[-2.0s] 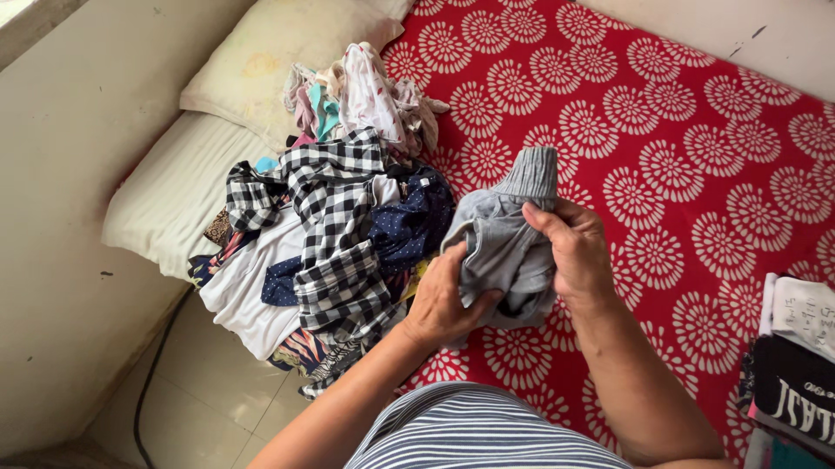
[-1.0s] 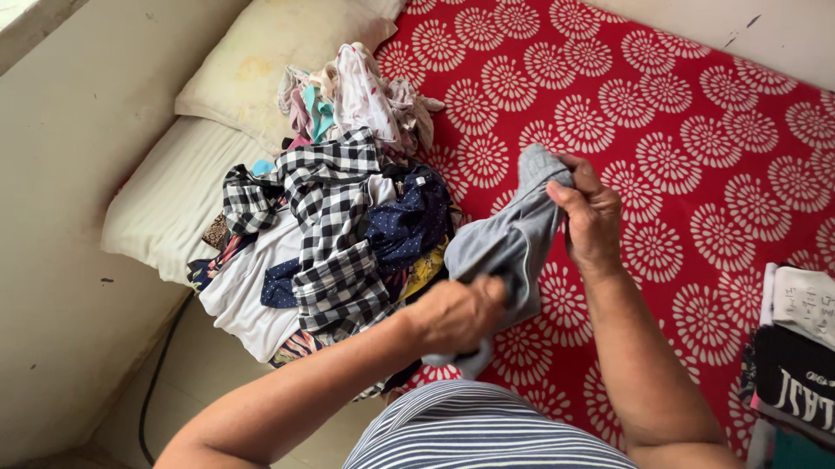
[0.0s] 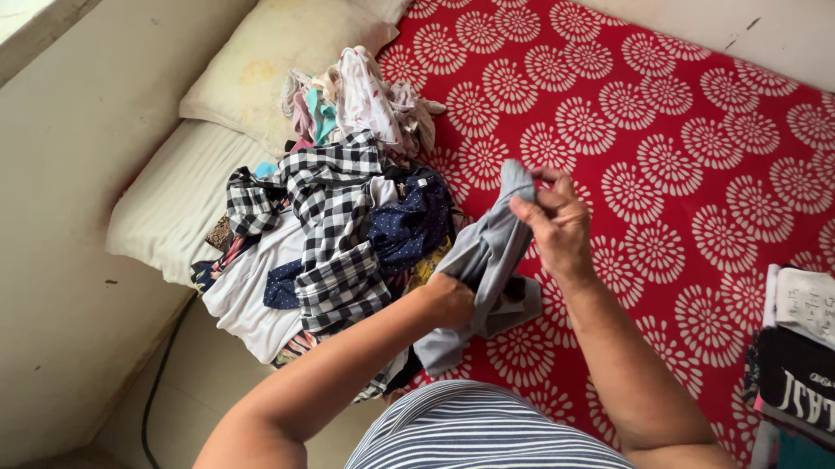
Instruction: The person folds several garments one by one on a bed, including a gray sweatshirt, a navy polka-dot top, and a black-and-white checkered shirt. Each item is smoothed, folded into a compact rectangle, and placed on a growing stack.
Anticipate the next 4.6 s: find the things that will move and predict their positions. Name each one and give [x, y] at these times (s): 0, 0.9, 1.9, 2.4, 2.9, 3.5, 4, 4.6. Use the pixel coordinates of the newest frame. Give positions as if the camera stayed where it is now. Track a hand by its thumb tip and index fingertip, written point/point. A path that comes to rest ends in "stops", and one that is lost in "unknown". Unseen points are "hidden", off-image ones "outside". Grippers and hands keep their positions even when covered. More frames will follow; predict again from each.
gray pants with elastic waistband: [489, 261] [490, 261] [479, 259] [461, 299] [444, 272] [530, 243] [487, 246] [483, 231]
left hand: [472, 311]/[473, 305] [458, 307]/[467, 291] [406, 250]/[412, 222] [481, 266]/[472, 224] [472, 191]/[457, 186] [386, 207]/[387, 170] [362, 195]/[350, 173] [393, 172]/[397, 133]
right hand: [514, 207]/[512, 206] [547, 196]/[546, 193] [612, 202]/[627, 174] [489, 239]/[490, 221] [486, 299]/[479, 260] [745, 158]/[762, 150] [659, 201]/[677, 186] [645, 175]/[658, 162]

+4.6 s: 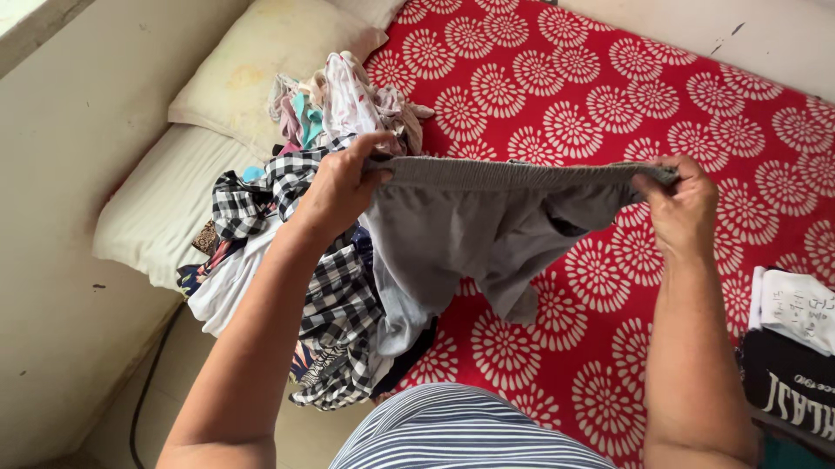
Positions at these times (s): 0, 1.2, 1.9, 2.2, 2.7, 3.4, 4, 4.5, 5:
gray pants with elastic waistband: [476, 234] [495, 260] [558, 217] [581, 202] [638, 205] [577, 175] [588, 181] [458, 232] [455, 229]
left hand: [386, 177]/[389, 139] [534, 176]/[533, 157] [440, 197]/[439, 209] [458, 273]/[477, 300] [448, 252]/[467, 255] [383, 172]/[382, 147] [384, 222]/[382, 199] [362, 220]/[359, 219] [350, 195]/[351, 201]
right hand: [636, 177]/[648, 165] [566, 184]/[570, 172] [683, 122]/[688, 108] [737, 96]/[735, 90] outside outside outside [527, 253]/[483, 247] [587, 221]/[566, 169]

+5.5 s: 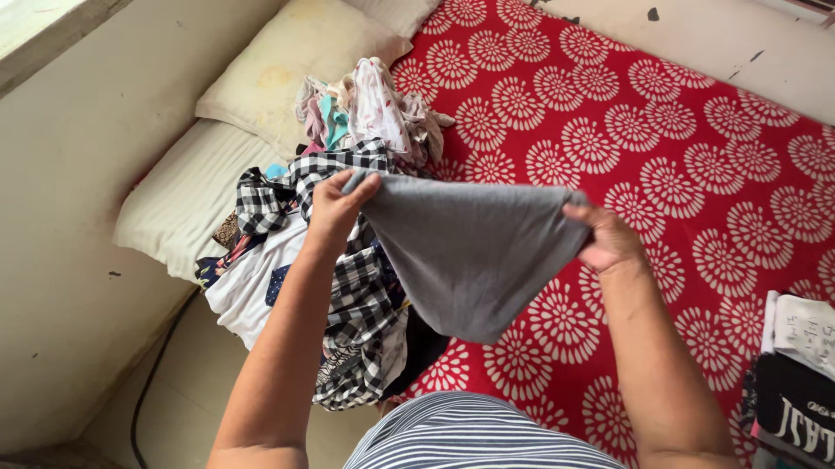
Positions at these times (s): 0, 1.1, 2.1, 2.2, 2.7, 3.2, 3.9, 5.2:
gray pants with elastic waistband: [472, 248] [443, 186] [476, 161] [472, 122] [392, 243] [395, 249] [394, 256] [398, 262]
left hand: [375, 179]/[377, 180] [313, 183]/[324, 150] [391, 146]/[393, 137] [371, 103]/[373, 83] [292, 265]/[274, 253] [308, 277]/[301, 289] [289, 287]/[293, 292] [293, 289]/[291, 299]
right hand: [569, 204]/[561, 191] [552, 127]/[531, 118] [569, 114]/[571, 103] [595, 100]/[587, 93] [441, 297]/[429, 296] [445, 308]/[444, 309] [477, 286]/[466, 290] [506, 285]/[497, 287]

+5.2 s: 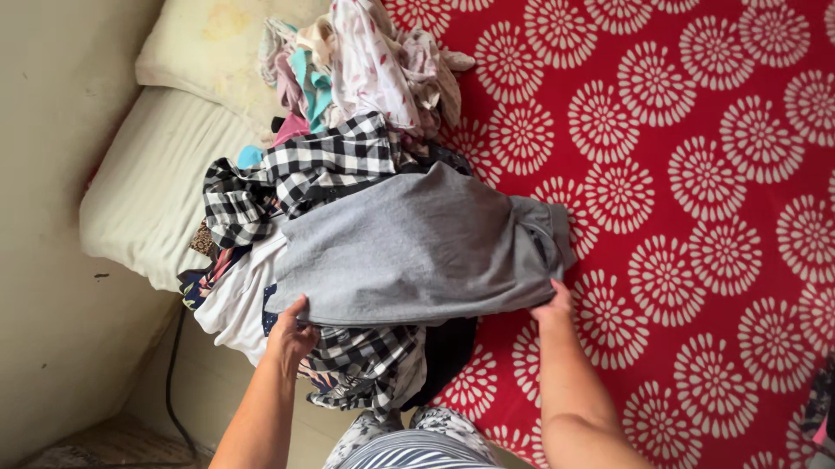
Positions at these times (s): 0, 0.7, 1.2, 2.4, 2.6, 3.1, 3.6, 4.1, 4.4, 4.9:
gray pants with elastic waistband: [417, 250] [412, 247] [425, 259] [354, 211] [339, 194] [385, 252] [377, 259] [379, 263] [372, 265] [372, 265]
left hand: [301, 295]/[301, 304] [237, 268]/[238, 267] [264, 266]/[262, 277] [101, 268]/[102, 267] [104, 294]/[99, 285] [374, 326]/[387, 324] [390, 308]/[401, 308] [392, 315]/[404, 315] [384, 319]/[392, 322] [386, 313]/[398, 313]
right hand: [549, 269]/[537, 266] [621, 275]/[612, 259] [610, 289]/[614, 273] [605, 154]/[600, 130] [609, 184]/[604, 149] [494, 232]/[496, 220] [382, 183]/[379, 156] [385, 186]/[397, 168] [376, 192]/[380, 175] [356, 203]/[364, 190]

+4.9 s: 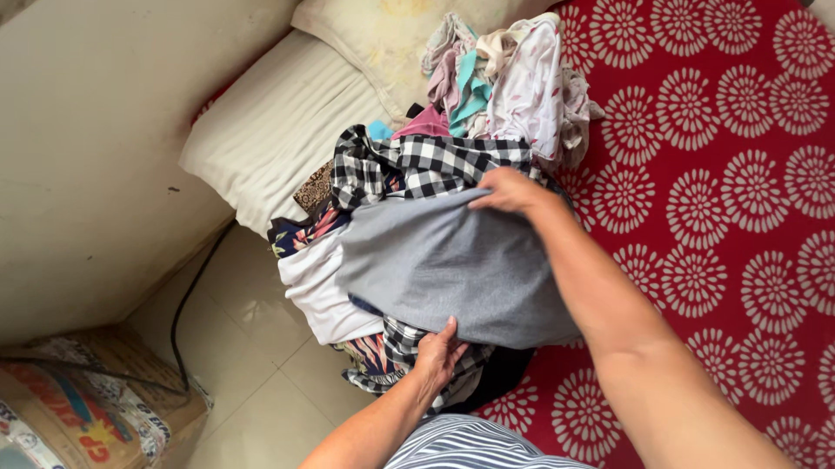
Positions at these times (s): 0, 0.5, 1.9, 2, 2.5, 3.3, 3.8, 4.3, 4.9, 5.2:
gray pants with elastic waistband: [457, 270] [483, 262] [699, 322] [758, 333] [639, 212] [492, 251] [497, 265] [505, 272] [512, 280] [514, 278]
left hand: [452, 319]/[457, 321] [464, 313]/[452, 307] [613, 280]/[608, 264] [618, 304]/[617, 272] [521, 32]/[498, 55] [414, 336]/[412, 330] [411, 337]/[402, 345] [416, 337]/[405, 334] [426, 379]/[435, 335] [423, 340]/[444, 324]
right hand: [472, 209]/[479, 198] [508, 196]/[510, 198] outside outside outside [554, 359]/[556, 343] [564, 360]/[564, 361] [568, 357]/[568, 361] [582, 365]/[571, 346] [581, 386]/[570, 350]

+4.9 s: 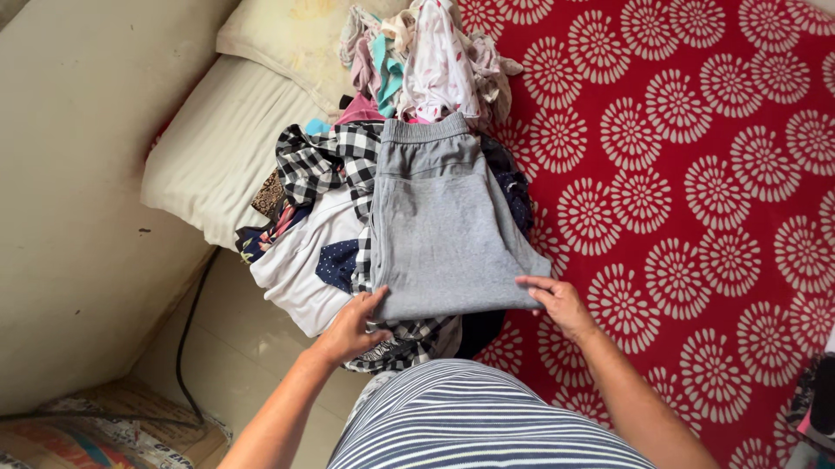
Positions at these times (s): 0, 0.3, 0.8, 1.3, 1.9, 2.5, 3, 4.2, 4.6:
gray pants with elastic waistband: [446, 228] [447, 226] [442, 217] [438, 175] [442, 155] [458, 203] [453, 202] [450, 209] [501, 226]
left hand: [385, 331]/[386, 291] [378, 300]/[395, 281] [371, 283]/[409, 244] [387, 210]/[379, 204] [393, 180]/[389, 182] [389, 208]/[385, 209] [397, 215]/[387, 226] [447, 250]/[440, 271] [415, 236]/[445, 254]
right hand: [529, 291]/[518, 278] [527, 307]/[512, 279] [527, 258]/[509, 250] [506, 115]/[516, 111] [513, 154]/[515, 145] [536, 196]/[534, 201] [531, 174]/[535, 177] [474, 223]/[465, 223] [534, 257]/[522, 242]

